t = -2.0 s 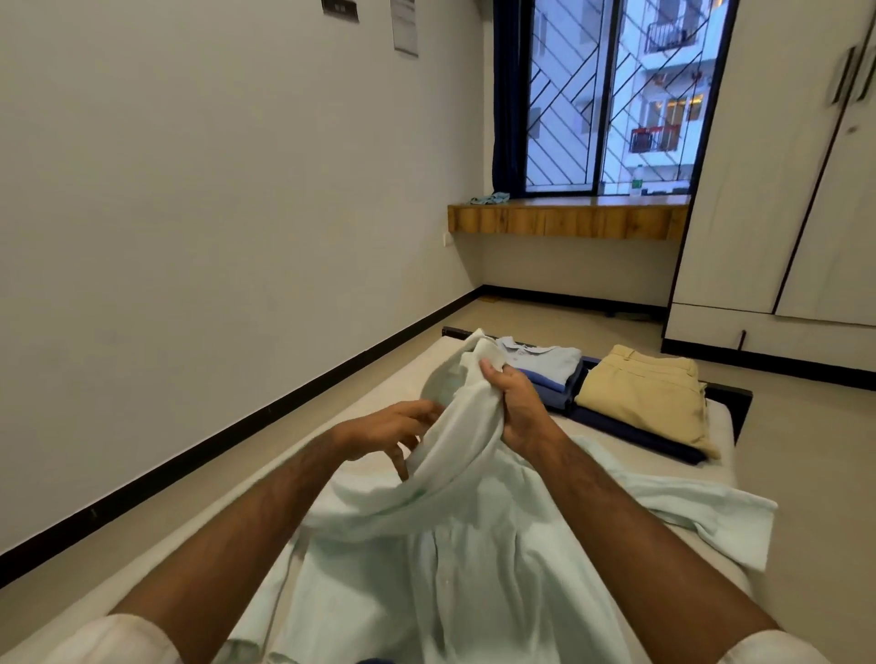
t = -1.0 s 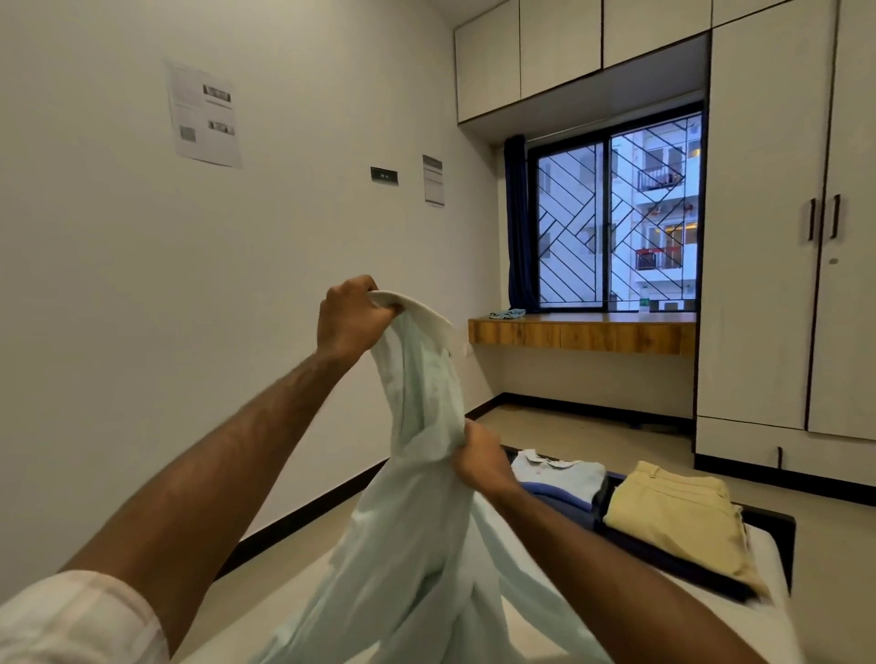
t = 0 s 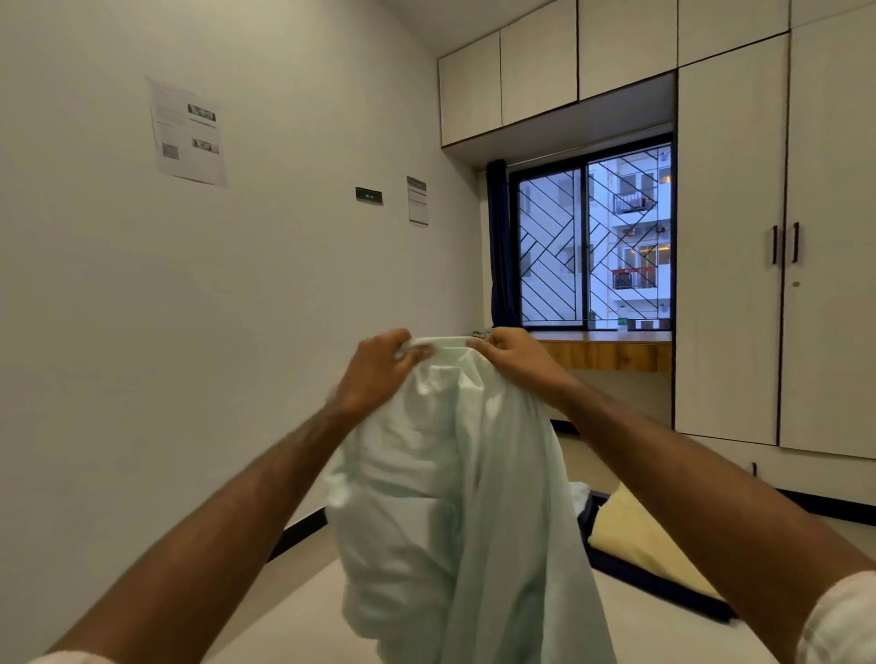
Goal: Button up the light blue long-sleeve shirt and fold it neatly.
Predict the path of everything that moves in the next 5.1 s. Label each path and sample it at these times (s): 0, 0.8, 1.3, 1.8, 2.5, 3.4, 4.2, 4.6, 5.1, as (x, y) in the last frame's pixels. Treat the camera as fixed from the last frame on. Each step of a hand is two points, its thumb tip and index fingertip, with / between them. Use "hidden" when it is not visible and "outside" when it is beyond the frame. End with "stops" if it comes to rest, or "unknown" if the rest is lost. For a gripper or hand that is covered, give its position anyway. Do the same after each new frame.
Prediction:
light blue long-sleeve shirt: (465, 513) (414, 473) (390, 526) (373, 540) (427, 574) (364, 616) outside outside outside
left hand: (430, 346)/(406, 362) (315, 269)/(305, 277) (378, 319)/(359, 324) (343, 413)/(330, 391) (443, 433)/(433, 448) (314, 368)/(336, 387) (423, 594)/(436, 579) outside/(403, 663) outside
right hand: (466, 338)/(478, 361) (496, 398)/(493, 396) (384, 438)/(410, 402) (475, 366)/(480, 380) (479, 416)/(465, 397) (409, 522)/(408, 524) (449, 549)/(434, 540) outside outside

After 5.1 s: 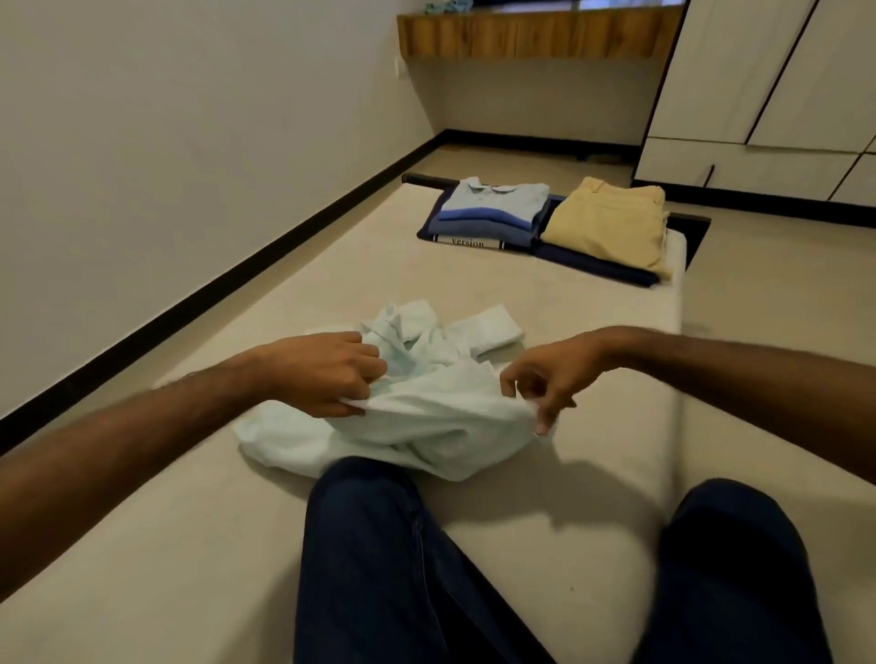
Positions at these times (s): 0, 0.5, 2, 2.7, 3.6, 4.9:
light blue long-sleeve shirt: (411, 400) (422, 404) (352, 231) (210, 211) (328, 115) (409, 313)
left hand: (365, 402)/(343, 398) (374, 423)/(348, 404) (74, 60)/(89, 56) outside outside (290, 207)/(283, 179)
right hand: (540, 432)/(524, 416) (531, 411)/(506, 387) outside (405, 65)/(384, 47) outside (568, 183)/(569, 169)

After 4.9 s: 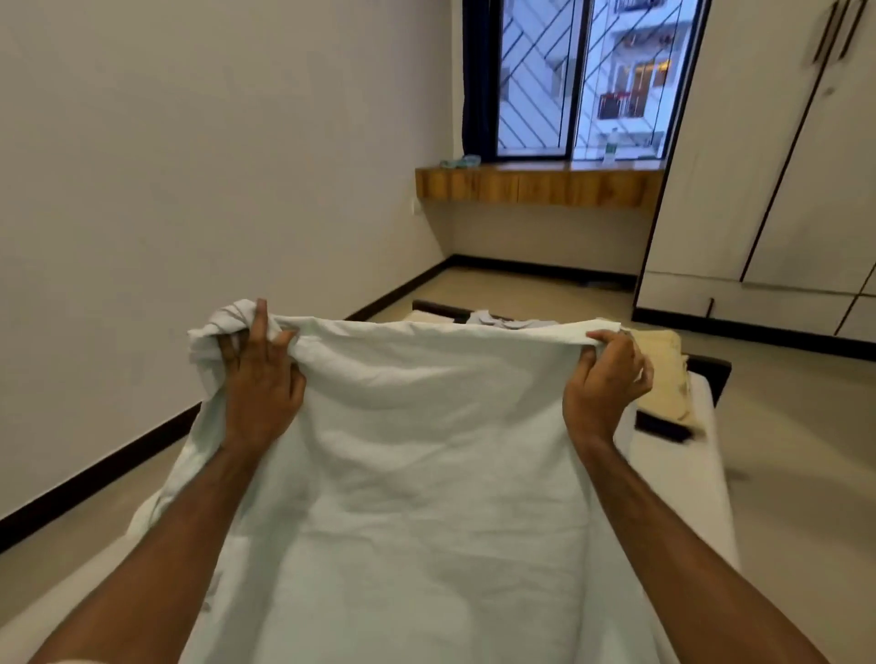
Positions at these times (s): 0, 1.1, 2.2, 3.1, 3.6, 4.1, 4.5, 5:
light blue long-sleeve shirt: (418, 493) (438, 502) (439, 506) (424, 528) (434, 522) (433, 512) (418, 533) (426, 537)
left hand: (295, 362)/(291, 332) (426, 428)/(424, 407) (556, 500)/(535, 467) (531, 438)/(538, 433) (548, 436)/(550, 432) (601, 586)/(603, 530) outside outside
right hand: (596, 351)/(596, 337) (483, 424)/(482, 405) (613, 540)/(607, 527) (551, 504)/(563, 516) (602, 501)/(611, 485) (638, 554)/(652, 547) (618, 663)/(622, 647) outside

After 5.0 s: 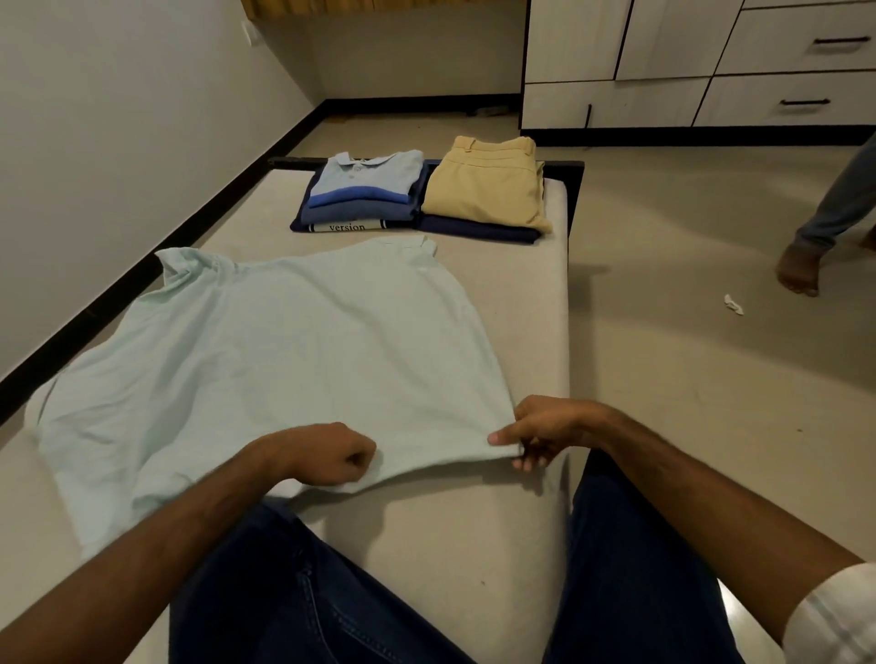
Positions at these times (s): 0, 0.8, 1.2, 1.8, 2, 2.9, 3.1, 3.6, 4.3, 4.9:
light blue long-sleeve shirt: (274, 367) (303, 340) (299, 332) (296, 329) (298, 326) (301, 330) (301, 328) (306, 329) (307, 347) (273, 367)
left hand: (351, 467)/(355, 472) (428, 320)/(417, 312) (388, 293)/(384, 296) (396, 255)/(401, 270) (407, 259)/(406, 259) (407, 276)/(394, 264) (421, 275)/(408, 258) (425, 275)/(413, 251) (438, 330)/(452, 314) (419, 479)/(430, 412)
right hand: (490, 441)/(505, 450) (445, 304)/(450, 300) (409, 339)/(384, 326) (412, 283)/(429, 266) (462, 278)/(479, 251) (481, 326)/(461, 319) (483, 308)/(478, 300) (464, 300)/(471, 307) (473, 298)/(487, 296) (506, 330)/(510, 346)

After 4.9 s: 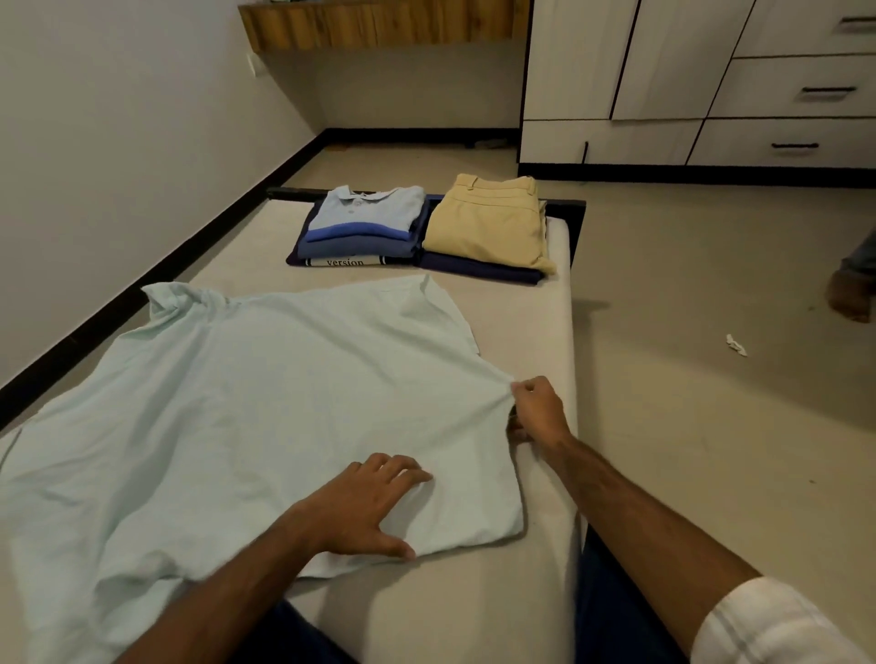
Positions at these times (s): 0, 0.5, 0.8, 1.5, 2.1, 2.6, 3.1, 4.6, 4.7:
light blue long-sleeve shirt: (260, 424) (263, 426) (260, 441) (263, 440) (258, 441) (243, 455) (223, 463) (220, 481) (234, 464)
left hand: (418, 557)/(430, 474) (280, 549)/(294, 516) (207, 560)/(214, 562) (65, 610)/(80, 617) (49, 628)/(49, 616) (41, 587)/(45, 556) outside outside (21, 598)/(21, 613)
right hand: (511, 383)/(516, 399) (507, 521)/(492, 511) (468, 514)/(466, 487) (395, 527)/(380, 534) (353, 544)/(332, 534) (219, 580)/(208, 559) (106, 590)/(153, 590) outside/(61, 662) (81, 613)/(94, 602)

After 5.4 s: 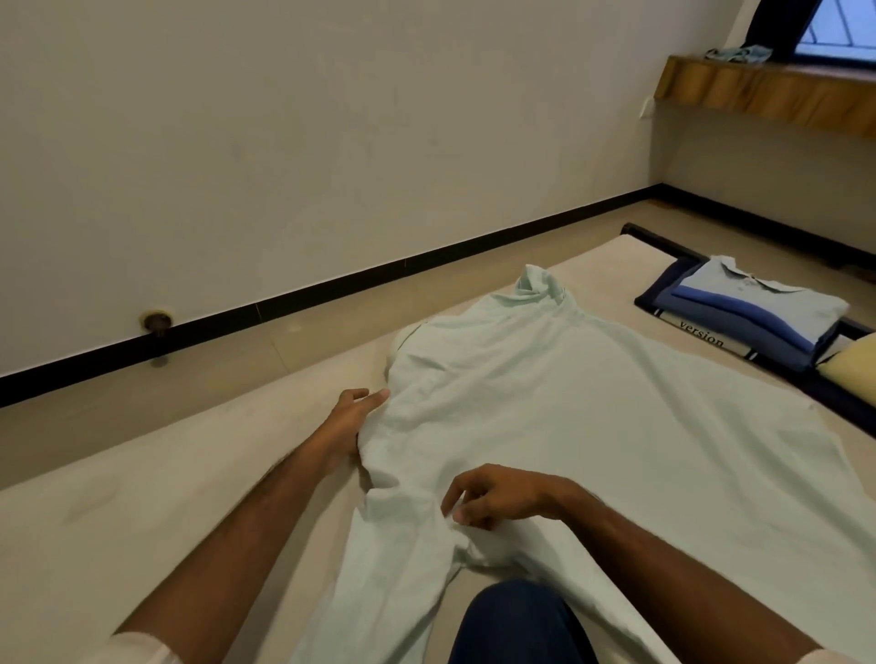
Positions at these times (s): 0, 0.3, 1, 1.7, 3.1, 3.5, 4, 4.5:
light blue long-sleeve shirt: (582, 438) (573, 425) (501, 414) (548, 399) (555, 416) (553, 404) (568, 395) (602, 411)
left hand: (392, 385)/(375, 392) (414, 354)/(409, 363) (398, 393)/(373, 332) (501, 345)/(501, 329) (486, 335)/(496, 323) (483, 322)/(492, 311) (540, 335)/(535, 316) (565, 335)/(555, 311)
right hand: (458, 511)/(448, 510) (478, 389)/(469, 390) (431, 319)/(437, 315) (517, 336)/(513, 314) (515, 306)/(518, 305) (597, 269)/(583, 267) (651, 285)/(669, 247) (714, 369)/(733, 375)

